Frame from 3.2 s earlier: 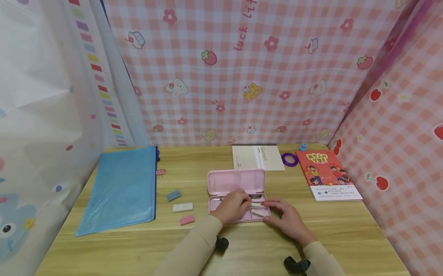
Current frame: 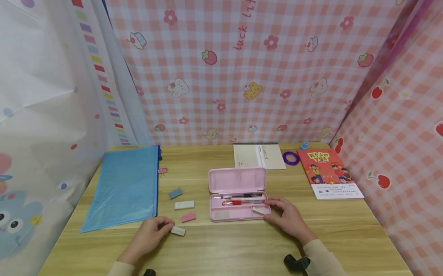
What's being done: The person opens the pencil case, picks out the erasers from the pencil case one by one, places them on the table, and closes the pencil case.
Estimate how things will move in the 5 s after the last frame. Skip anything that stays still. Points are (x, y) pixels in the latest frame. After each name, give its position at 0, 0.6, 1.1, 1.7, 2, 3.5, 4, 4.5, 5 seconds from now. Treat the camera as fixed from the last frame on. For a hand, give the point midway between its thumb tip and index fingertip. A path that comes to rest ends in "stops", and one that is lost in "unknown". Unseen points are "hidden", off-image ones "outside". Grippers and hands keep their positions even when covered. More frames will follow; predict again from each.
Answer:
left hand: (175, 220) (178, 226) (180, 222) (207, 211) (225, 211) (256, 206) stops

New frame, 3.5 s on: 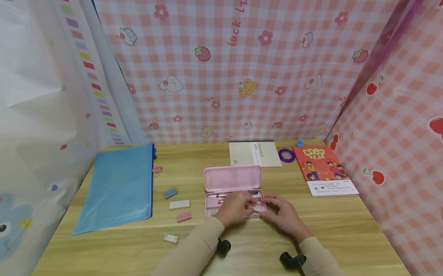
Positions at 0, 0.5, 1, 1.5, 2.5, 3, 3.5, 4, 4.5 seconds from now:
small cream-white eraser: (254, 209) (255, 210) (255, 209) (255, 206) (233, 209) (195, 206) (164, 210) (168, 217) (165, 220)
left hand: (251, 204) (252, 205) (254, 205) (253, 202) (232, 205) (196, 203) (166, 206) (169, 213) (167, 215)

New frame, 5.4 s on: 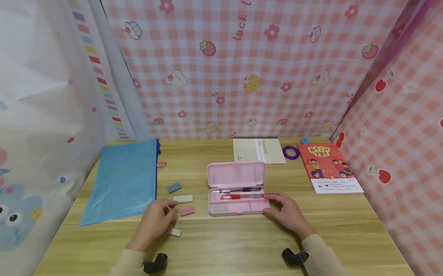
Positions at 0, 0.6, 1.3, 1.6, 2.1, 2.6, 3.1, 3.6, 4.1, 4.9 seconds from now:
wide grey-white eraser: (220, 209) (220, 209) (220, 209) (220, 209) (220, 209) (220, 209) (222, 208) (222, 208) (223, 210) (210, 208)
left hand: (179, 203) (196, 200) (213, 200) (217, 200) (215, 204) (217, 207) (218, 207) (219, 206) (219, 206) (208, 204)

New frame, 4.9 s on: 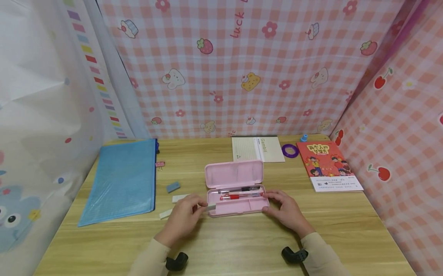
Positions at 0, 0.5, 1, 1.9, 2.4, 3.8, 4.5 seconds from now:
wide grey-white eraser: (209, 208) (187, 215) (172, 228) (172, 242) (172, 243) hidden hidden
left hand: (206, 204) (184, 213) (169, 225) (171, 235) (172, 233) (210, 173) (209, 171)

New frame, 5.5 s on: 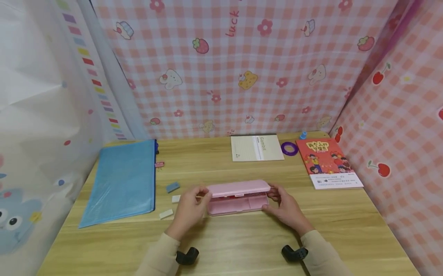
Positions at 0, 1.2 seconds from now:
left hand: (210, 190) (213, 200)

